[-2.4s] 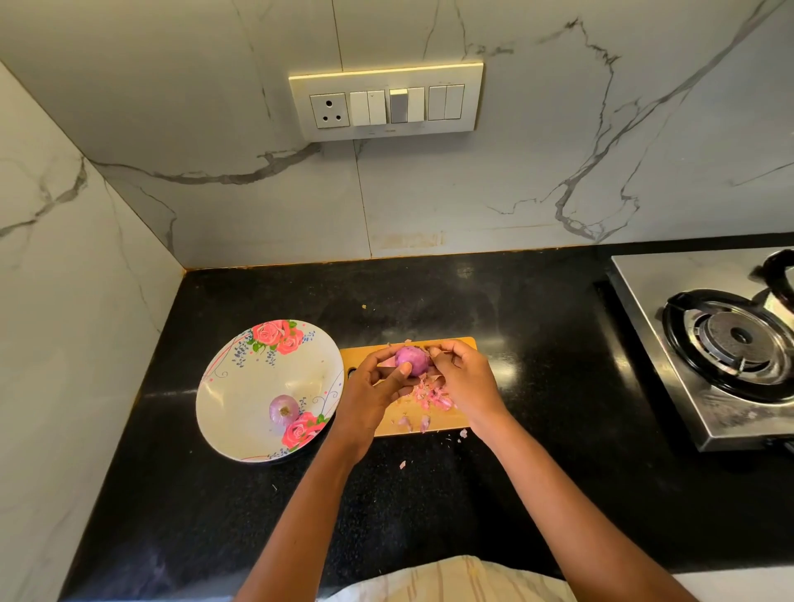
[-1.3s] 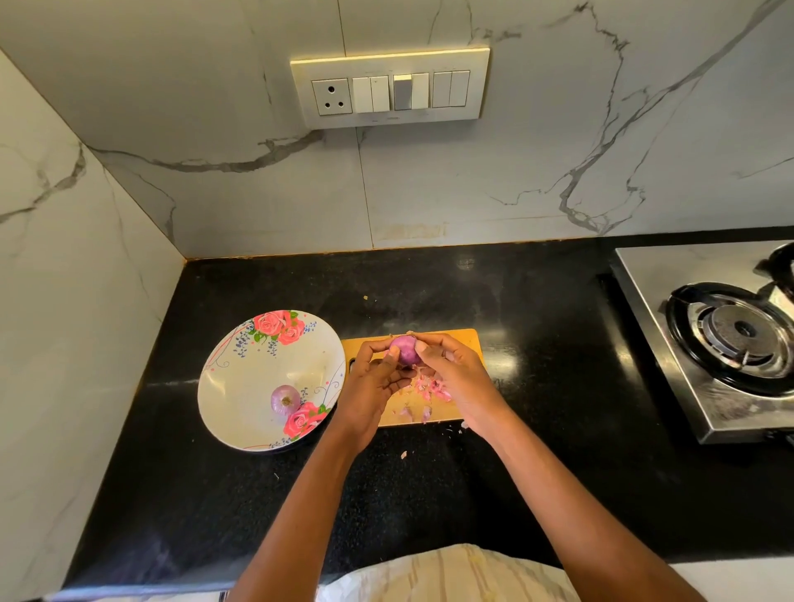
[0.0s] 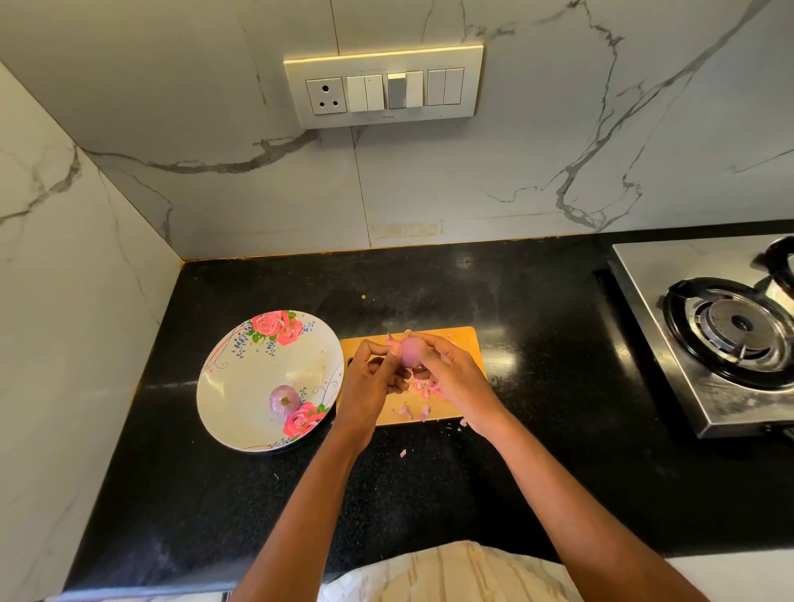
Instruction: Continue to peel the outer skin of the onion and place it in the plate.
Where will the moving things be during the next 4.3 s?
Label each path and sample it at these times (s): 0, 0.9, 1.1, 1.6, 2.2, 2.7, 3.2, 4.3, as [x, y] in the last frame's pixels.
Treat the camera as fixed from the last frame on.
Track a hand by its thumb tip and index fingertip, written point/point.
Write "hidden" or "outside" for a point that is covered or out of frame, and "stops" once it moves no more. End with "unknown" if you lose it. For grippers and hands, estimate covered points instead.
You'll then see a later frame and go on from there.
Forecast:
left hand: [396, 347]/[398, 355] [414, 356]/[408, 346] [404, 354]/[407, 344] [402, 357]/[397, 343] [404, 356]/[407, 339] [406, 355]/[403, 336] [404, 355]/[410, 344] [385, 347]/[409, 346]
right hand: [412, 344]/[406, 336] [429, 338]/[412, 331] [411, 362]/[415, 335] [416, 354]/[414, 334] [417, 353]/[416, 335] [420, 351]/[413, 336] [415, 357]/[414, 333] [404, 369]/[411, 346]

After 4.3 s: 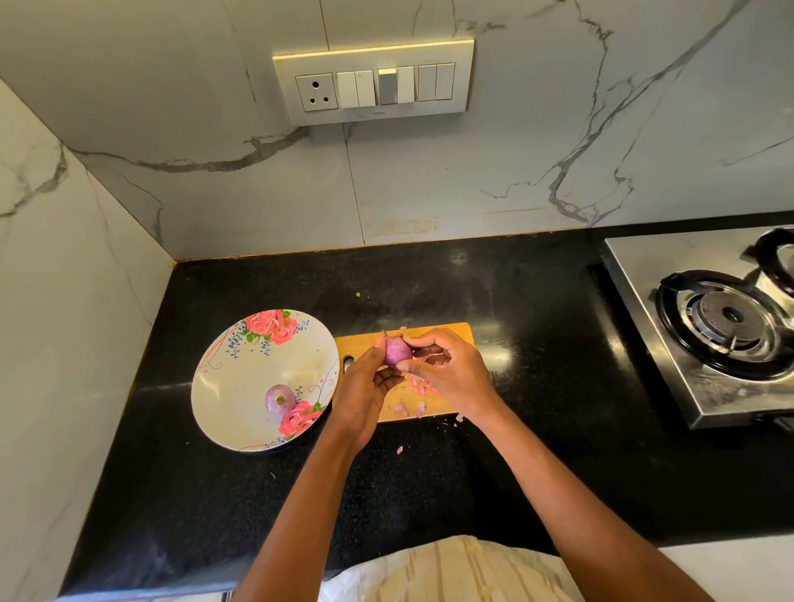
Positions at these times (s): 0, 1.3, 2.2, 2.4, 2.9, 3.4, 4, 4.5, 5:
small purple onion: [397, 351] [396, 361] [398, 358] [396, 358] [396, 358] [394, 357] [397, 360] [335, 376] [302, 386]
left hand: [379, 344]/[404, 343] [384, 345]/[398, 342] [392, 351]/[390, 341] [393, 350]/[388, 339] [390, 351]/[386, 340] [390, 351]/[387, 340] [388, 352]/[388, 342] [329, 368]/[322, 362] [251, 404]/[249, 397]
right hand: [400, 366]/[405, 343] [401, 349]/[398, 345] [407, 358]/[405, 343] [410, 360]/[407, 345] [407, 356]/[407, 349] [408, 359]/[405, 351] [414, 358]/[410, 351] [337, 395]/[329, 361] [304, 397]/[297, 372]

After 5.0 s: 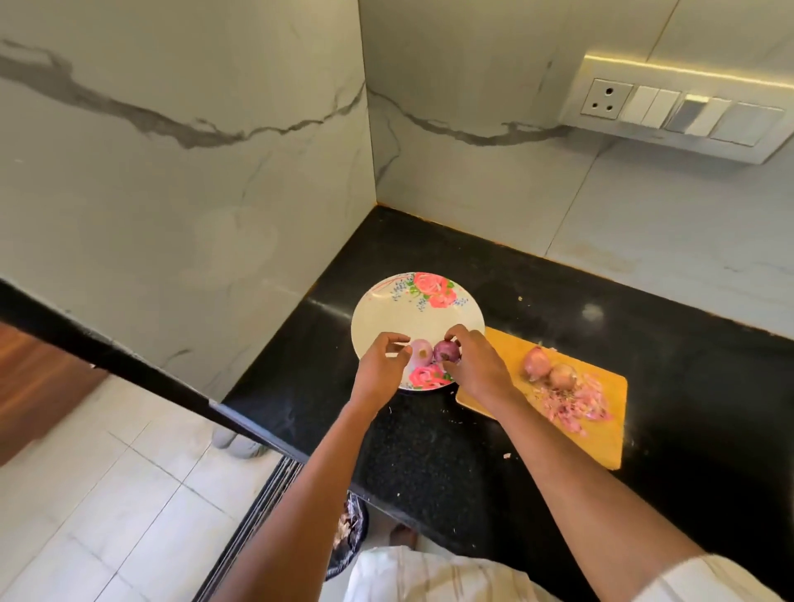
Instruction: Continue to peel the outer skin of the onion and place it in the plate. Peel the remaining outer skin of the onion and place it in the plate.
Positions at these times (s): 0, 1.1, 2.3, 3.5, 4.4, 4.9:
small pinkish onion: [536, 364] [552, 379] [531, 366] [533, 352] stops
left hand: [407, 345]/[406, 338] [556, 365]/[563, 360] [529, 360]/[526, 354] [547, 350]/[548, 339] [558, 345]/[546, 331] [558, 348]/[545, 327]
right hand: [442, 363]/[446, 339] [571, 384]/[582, 359] [550, 359]/[560, 342] [581, 329]/[565, 342] [572, 347]/[571, 345] [564, 349]/[564, 339]

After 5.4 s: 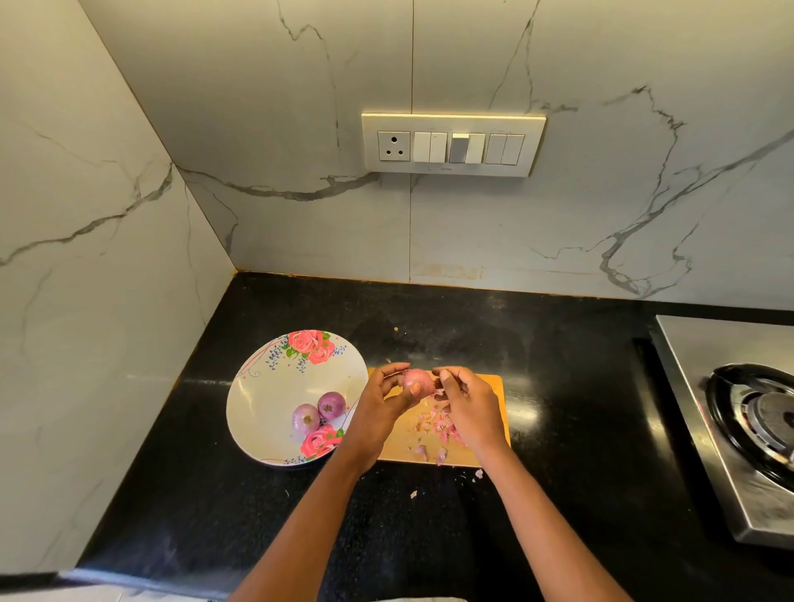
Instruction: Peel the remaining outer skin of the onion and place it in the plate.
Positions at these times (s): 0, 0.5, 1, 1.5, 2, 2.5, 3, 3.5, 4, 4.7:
right hand: [443, 373]/[435, 370] [432, 388]/[428, 381] [437, 387]/[431, 378] [426, 382]/[426, 370] [426, 391]/[430, 376] [436, 381]/[433, 370] [428, 381]/[432, 369] [425, 388]/[425, 369] [436, 387]/[432, 375] [431, 388]/[430, 375]

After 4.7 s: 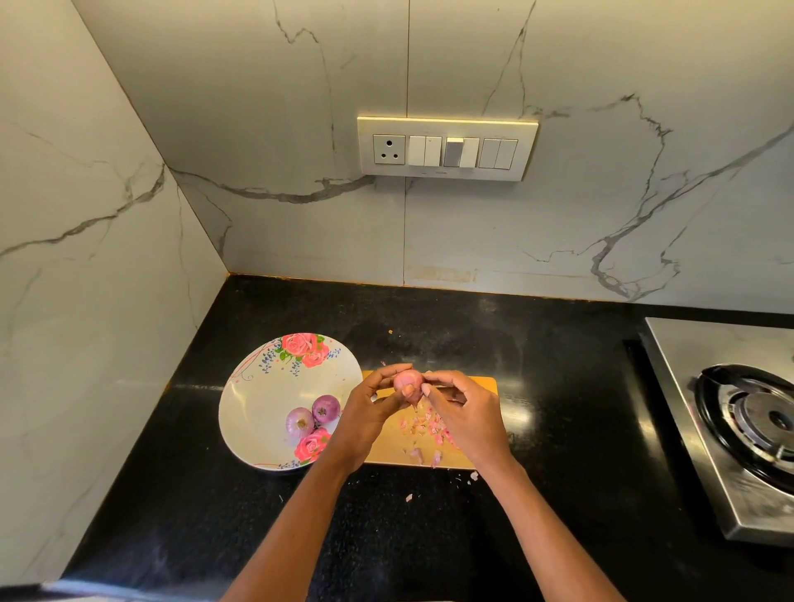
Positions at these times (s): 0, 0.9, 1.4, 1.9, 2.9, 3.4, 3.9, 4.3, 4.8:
small pinkish onion: [408, 384] [411, 385] [416, 365] [433, 281] [436, 273] [439, 303] [442, 316] [436, 310] [416, 343]
left hand: [416, 386]/[411, 367] [415, 388]/[411, 368] [419, 364]/[417, 345] [433, 283]/[434, 262] [430, 276]/[425, 255] [433, 304]/[432, 283] [435, 321]/[437, 299] [420, 314]/[427, 292] [413, 344]/[409, 326]
right hand: [427, 390]/[425, 377] [440, 386]/[439, 378] [434, 370]/[433, 357] [449, 289]/[457, 280] [474, 279]/[482, 252] [466, 309]/[461, 291] [461, 320]/[464, 307] [474, 322]/[464, 314] [442, 349]/[439, 341]

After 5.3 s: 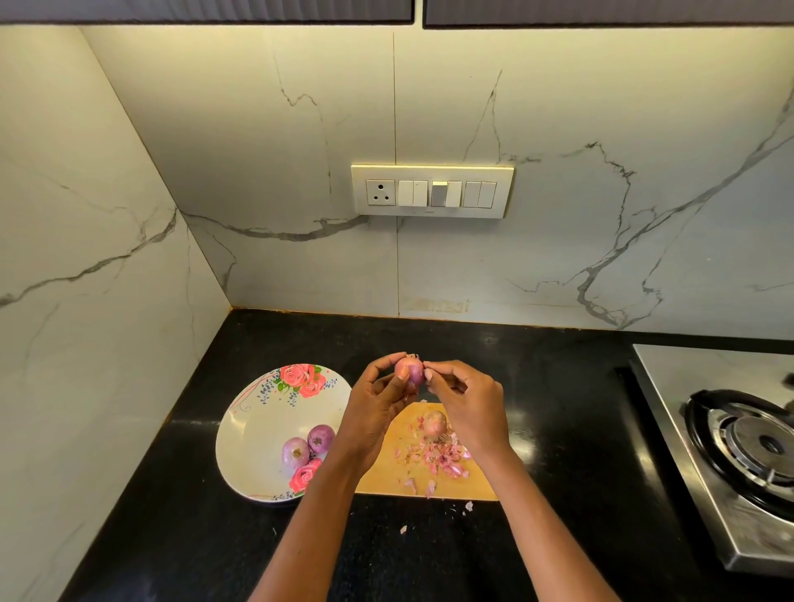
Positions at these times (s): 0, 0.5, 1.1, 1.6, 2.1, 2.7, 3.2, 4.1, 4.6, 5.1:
left hand: [407, 373]/[404, 355] [411, 376]/[406, 354] [417, 368]/[415, 344] [415, 372]/[414, 348] [423, 375]/[418, 351] [413, 374]/[414, 356] [414, 384]/[407, 362] [411, 375]/[416, 349] [404, 382]/[407, 360] [401, 380]/[405, 365]
right hand: [427, 377]/[425, 365] [435, 374]/[431, 359] [433, 368]/[430, 349] [432, 371]/[431, 361] [431, 372]/[435, 361] [426, 366]/[424, 353] [437, 369]/[432, 349] [426, 374]/[425, 360] [445, 379]/[438, 366] [428, 370]/[421, 356]

